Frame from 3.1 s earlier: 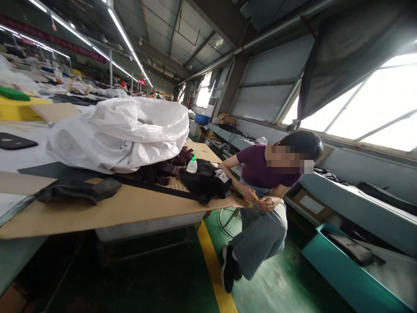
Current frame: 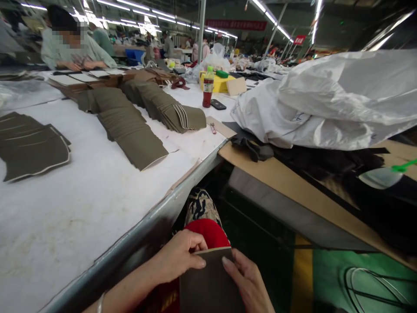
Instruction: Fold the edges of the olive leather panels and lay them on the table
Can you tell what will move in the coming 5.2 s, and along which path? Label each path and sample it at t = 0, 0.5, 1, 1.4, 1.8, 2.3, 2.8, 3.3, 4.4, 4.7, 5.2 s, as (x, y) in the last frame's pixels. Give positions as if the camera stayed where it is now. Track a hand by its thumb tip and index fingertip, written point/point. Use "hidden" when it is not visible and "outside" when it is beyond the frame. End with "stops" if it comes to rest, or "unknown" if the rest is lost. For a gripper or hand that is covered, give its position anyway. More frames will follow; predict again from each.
olive leather panel: (208, 283) (222, 286) (211, 289) (212, 291) (212, 291) (212, 295) (211, 298) (213, 297) (217, 291) (215, 293) (210, 300)
left hand: (204, 266)/(206, 262) (218, 268)/(220, 266) (210, 265)/(213, 265) (211, 268)/(213, 267) (211, 267)/(213, 267) (219, 269)/(221, 271) (219, 270)/(220, 275) (216, 270)/(219, 273) (218, 262)/(218, 263) (211, 259)/(210, 267) (209, 267)/(211, 270)
right hand: (223, 258)/(218, 258) (244, 248)/(238, 264) (232, 256)/(222, 264) (233, 260)/(222, 267) (230, 259)/(228, 261) (233, 263)/(228, 260) (237, 263)/(228, 264) (233, 264)/(229, 271) (294, 240)/(292, 228) (225, 261)/(228, 274) (219, 275)/(215, 269)

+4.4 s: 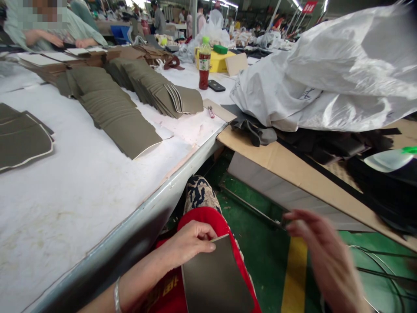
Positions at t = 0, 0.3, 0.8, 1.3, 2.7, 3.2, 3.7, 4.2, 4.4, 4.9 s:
olive leather panel: (216, 278) (214, 281) (209, 289) (208, 290) (213, 303) (202, 303) (206, 296) (206, 297) (206, 299) (209, 300)
left hand: (217, 251)/(217, 251) (209, 248)/(208, 256) (207, 257)/(209, 259) (207, 256)/(211, 257) (211, 262)/(205, 265) (205, 250)/(200, 254) (199, 270)/(191, 278) (201, 266)/(194, 278) (206, 264)/(196, 279) (207, 265)/(196, 278)
right hand: (298, 227)/(295, 214) (224, 250)/(228, 261) (218, 264)/(214, 258) (218, 259)/(213, 252) (216, 267)/(218, 270) (221, 290)/(225, 300) (220, 265)/(210, 267) (219, 263)/(217, 275) (219, 264)/(219, 276) (214, 264)/(214, 274)

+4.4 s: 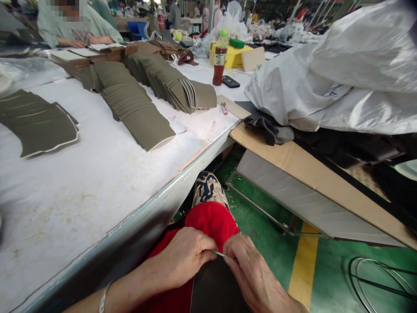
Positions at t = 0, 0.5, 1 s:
olive leather panel: (215, 287) (218, 289) (226, 294)
left hand: (215, 256)/(206, 268) (216, 256)/(205, 267) (220, 262)/(216, 271)
right hand: (229, 256)/(229, 268) (223, 256)/(223, 265) (237, 260)/(245, 274)

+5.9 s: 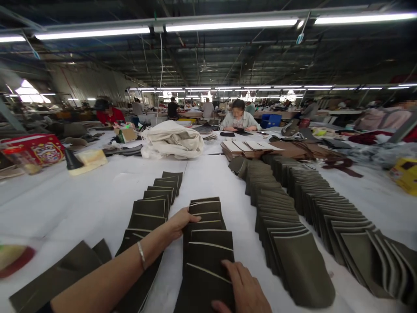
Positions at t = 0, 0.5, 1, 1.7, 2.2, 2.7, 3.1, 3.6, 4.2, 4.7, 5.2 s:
left hand: (204, 218)/(204, 214) outside outside outside outside outside outside outside outside outside outside

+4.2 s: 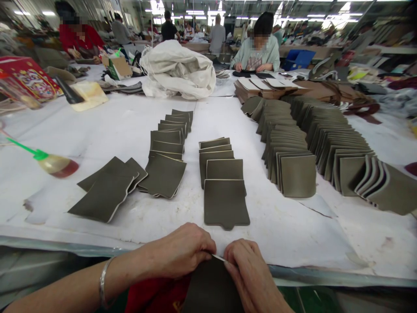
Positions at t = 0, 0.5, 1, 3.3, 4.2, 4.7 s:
olive leather panel: (212, 288) (222, 296) (222, 296) hidden (301, 182) (301, 182)
olive leather panel: (226, 203) (226, 203) (226, 203) (237, 205) (235, 254) (223, 276)
left hand: (209, 258)/(207, 269) (228, 266)/(226, 278) (220, 261)/(214, 276) (225, 199)/(229, 191) (231, 224)/(228, 227) (230, 245)/(226, 246)
right hand: (232, 260)/(232, 272) (234, 270)/(234, 263) (238, 273)/(242, 281) unknown

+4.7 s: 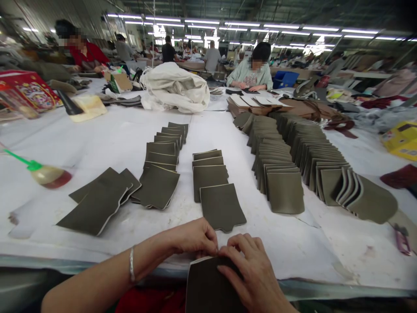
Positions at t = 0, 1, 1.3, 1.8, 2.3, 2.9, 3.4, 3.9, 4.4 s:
olive leather panel: (210, 287) (204, 290) (205, 294) (207, 302) (206, 307) (212, 311) (213, 312) outside (214, 305)
left hand: (219, 256)/(216, 257) (213, 246)/(214, 251) (221, 260)/(215, 265) (203, 273)/(207, 279) (213, 278)/(208, 286) (218, 277)/(213, 289) (221, 284)/(216, 290) (233, 292)/(220, 300) (203, 273)/(198, 285)
right hand: (226, 262)/(221, 258) (218, 278)/(225, 279) (230, 277)/(232, 289) (226, 274)/(223, 281) (226, 274)/(223, 285) (227, 278)/(226, 289) (242, 286)/(246, 308) (242, 292)/(245, 310) (238, 287)/(240, 298)

